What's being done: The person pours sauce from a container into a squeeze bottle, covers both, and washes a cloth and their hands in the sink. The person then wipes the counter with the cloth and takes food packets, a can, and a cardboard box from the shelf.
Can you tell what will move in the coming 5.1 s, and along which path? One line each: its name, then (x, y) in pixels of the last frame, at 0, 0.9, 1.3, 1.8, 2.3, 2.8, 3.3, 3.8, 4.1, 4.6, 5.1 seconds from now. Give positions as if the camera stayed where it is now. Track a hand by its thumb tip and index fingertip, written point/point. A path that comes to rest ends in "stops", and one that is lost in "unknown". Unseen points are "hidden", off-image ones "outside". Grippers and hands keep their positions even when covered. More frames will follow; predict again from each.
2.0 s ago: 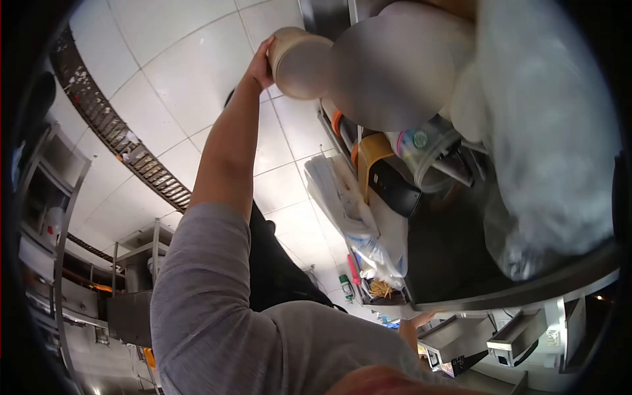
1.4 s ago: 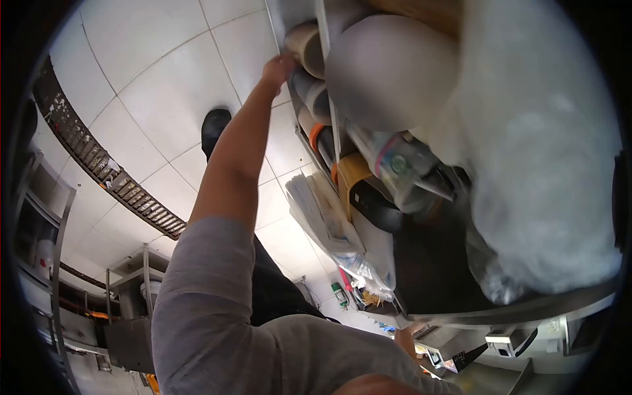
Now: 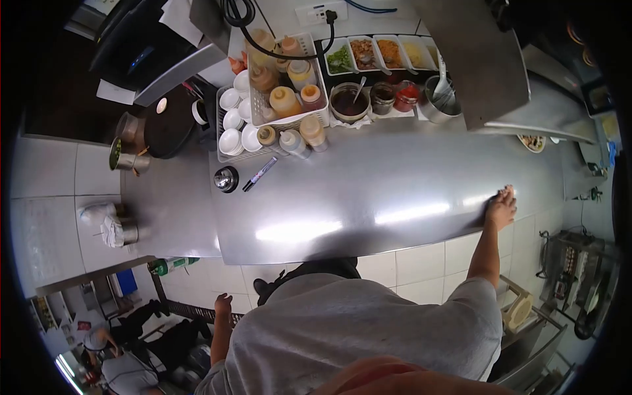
pink and green cloth bundle: (508, 193) (219, 244) (183, 265) (131, 311) (115, 296) (102, 285) (93, 272) (81, 277) (87, 273) (82, 263) (80, 262)
left hand: (233, 298)/(227, 293) (239, 333)/(237, 329) (233, 357)/(234, 355) (187, 339)/(189, 338) (139, 323)/(141, 322) (143, 312)/(145, 311) (110, 289)/(112, 288) (81, 278)/(83, 274) (87, 273)/(86, 272) (82, 261)/(81, 259) (81, 259)/(79, 259)
right hand: (501, 192)/(511, 191) (223, 257)/(219, 244) (182, 267)/(182, 260) (128, 315)/(129, 312) (111, 297)/(113, 295) (99, 287)/(100, 285) (91, 273)/(92, 273) (78, 278)/(77, 272) (81, 260)/(83, 256) (98, 259)/(99, 259) (76, 245)/(76, 243)

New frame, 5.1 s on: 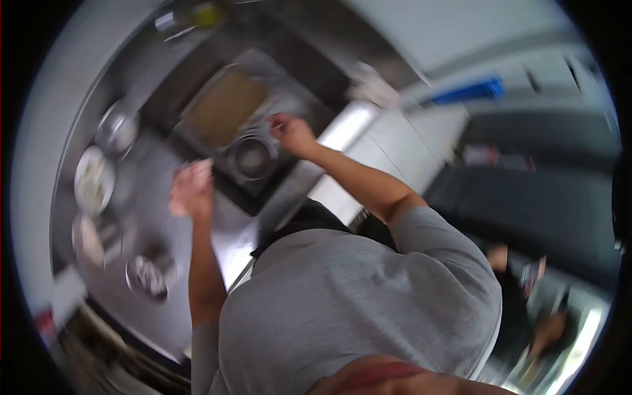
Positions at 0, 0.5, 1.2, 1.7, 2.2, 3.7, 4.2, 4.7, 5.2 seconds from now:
pink and green cloth bundle: (190, 184) (185, 141) (208, 29) (202, 20) (198, 23) (185, 83) (194, 83) (184, 84) (211, 79)
left hand: (209, 178)/(191, 164) (191, 145)/(178, 137) (188, 28)/(199, 18) (182, 18)/(194, 11) (178, 25)/(187, 14) (171, 80)/(179, 77) (190, 76)/(197, 69) (175, 82)/(183, 74) (208, 70)/(202, 66)
right hand: (272, 132)/(270, 121) (199, 49)/(192, 32) outside outside outside/(195, 2) (186, 68)/(186, 70) (183, 88)/(179, 73) (176, 91)/(174, 80) (212, 77)/(209, 73)

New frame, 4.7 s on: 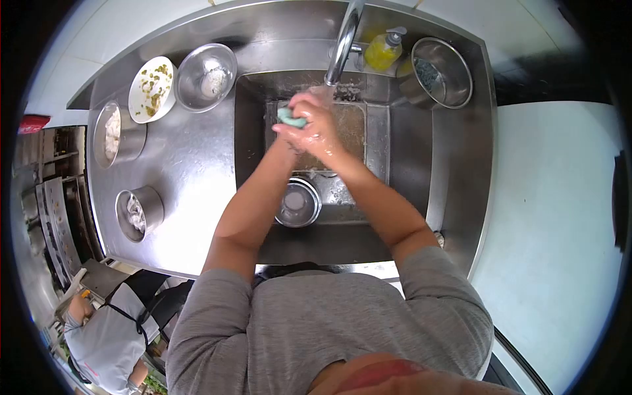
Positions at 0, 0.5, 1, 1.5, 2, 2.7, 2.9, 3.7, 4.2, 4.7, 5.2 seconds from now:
pink and green cloth bundle: (298, 114) (329, 118) (312, 126) (304, 131) (308, 134) (312, 123) (314, 121) (313, 117) (312, 124) (307, 129) (319, 127)
left hand: (295, 93)/(310, 93) (332, 118)/(332, 104) (310, 115)/(310, 107) (301, 116)/(307, 116) (302, 118)/(299, 115) (308, 86)/(312, 85) (319, 122)/(313, 95) (307, 106)/(324, 107) (304, 100)/(306, 104) (287, 120)/(283, 121) (309, 101)/(310, 103)
right hand: (281, 124)/(290, 109) (333, 110)/(335, 103) (310, 143)/(311, 133) (301, 124)/(307, 120) (304, 107)/(320, 111) (308, 99)/(318, 80) (312, 107)/(316, 104) (310, 118)/(315, 111) (310, 105)/(305, 106) (310, 117)/(313, 113) (313, 84)/(311, 69)

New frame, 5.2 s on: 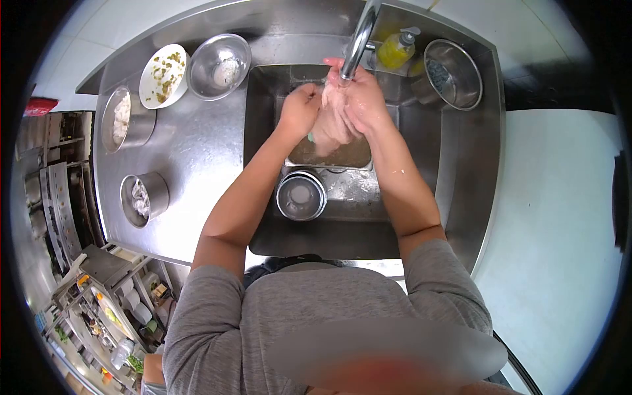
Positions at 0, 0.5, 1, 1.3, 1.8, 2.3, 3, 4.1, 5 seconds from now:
pink and green cloth bundle: (331, 120) (318, 104) (320, 126) (322, 113) (328, 107) (322, 106) (309, 103) (270, 165) (213, 156)
left hand: (321, 94)/(322, 97) (290, 81)/(305, 85) (316, 112)/(311, 110) (322, 114)/(310, 89) (318, 114)/(326, 110) (323, 109)/(319, 97) (295, 82)/(295, 84) (262, 147)/(256, 148) (356, 120)/(345, 95)
right hand: (328, 77)/(326, 63) (317, 121)/(322, 108) (332, 108)/(331, 89) (320, 112)/(319, 105) (349, 95)/(341, 91) (328, 96)/(323, 99) (340, 112)/(346, 96) (415, 36)/(401, 45) (349, 120)/(339, 102)

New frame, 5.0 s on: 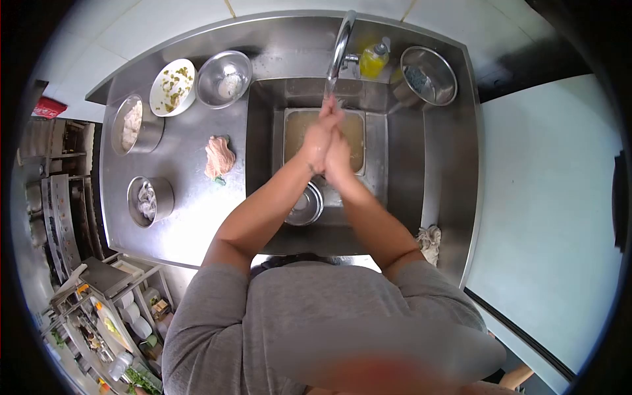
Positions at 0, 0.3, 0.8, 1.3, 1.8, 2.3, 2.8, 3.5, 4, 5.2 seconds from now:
pink and green cloth bundle: (219, 158) (219, 158) (219, 158) (219, 158) (219, 158) (311, 128) (323, 129) (306, 112) (315, 120) (327, 107)
left hand: (342, 116)/(333, 98) (333, 93)/(341, 87) (345, 109)/(334, 101) (331, 121)/(325, 85) (287, 138)/(278, 110) (305, 100)/(315, 107) (317, 105)/(325, 112) (290, 111)/(295, 114) (300, 128)/(303, 121) (321, 124)/(315, 111)
right hand: (337, 117)/(328, 105) (319, 95)/(308, 90) (302, 92)/(296, 90) (310, 98)/(316, 91) (309, 103)/(305, 106) (319, 94)/(315, 93) (321, 101)/(322, 101) (323, 87)/(321, 83) (320, 104)/(315, 102) (347, 100)/(342, 93)

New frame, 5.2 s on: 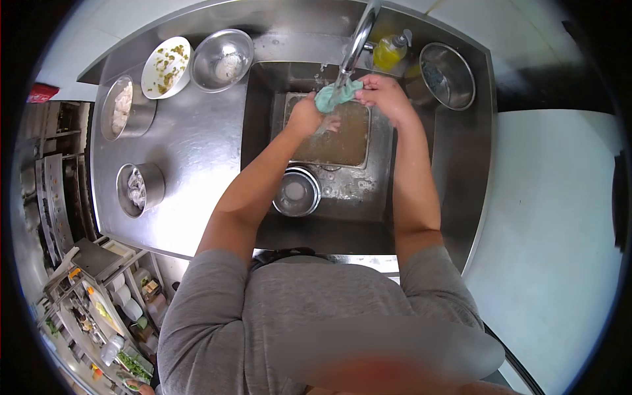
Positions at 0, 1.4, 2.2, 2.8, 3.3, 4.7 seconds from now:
pink and green cloth bundle: (335, 98) (305, 178) (264, 210) hidden hidden (244, 328)
left hand: (326, 116)/(320, 100) (320, 168)/(312, 163) (289, 240)/(298, 235) (295, 251)/(302, 249) (211, 263)/(209, 253) (255, 332)/(249, 333)
right hand: (359, 94)/(353, 86) (340, 140)/(339, 133) (265, 199)/(267, 196) (267, 212)/(269, 207) (346, 186)/(347, 178) (244, 213)/(236, 205)

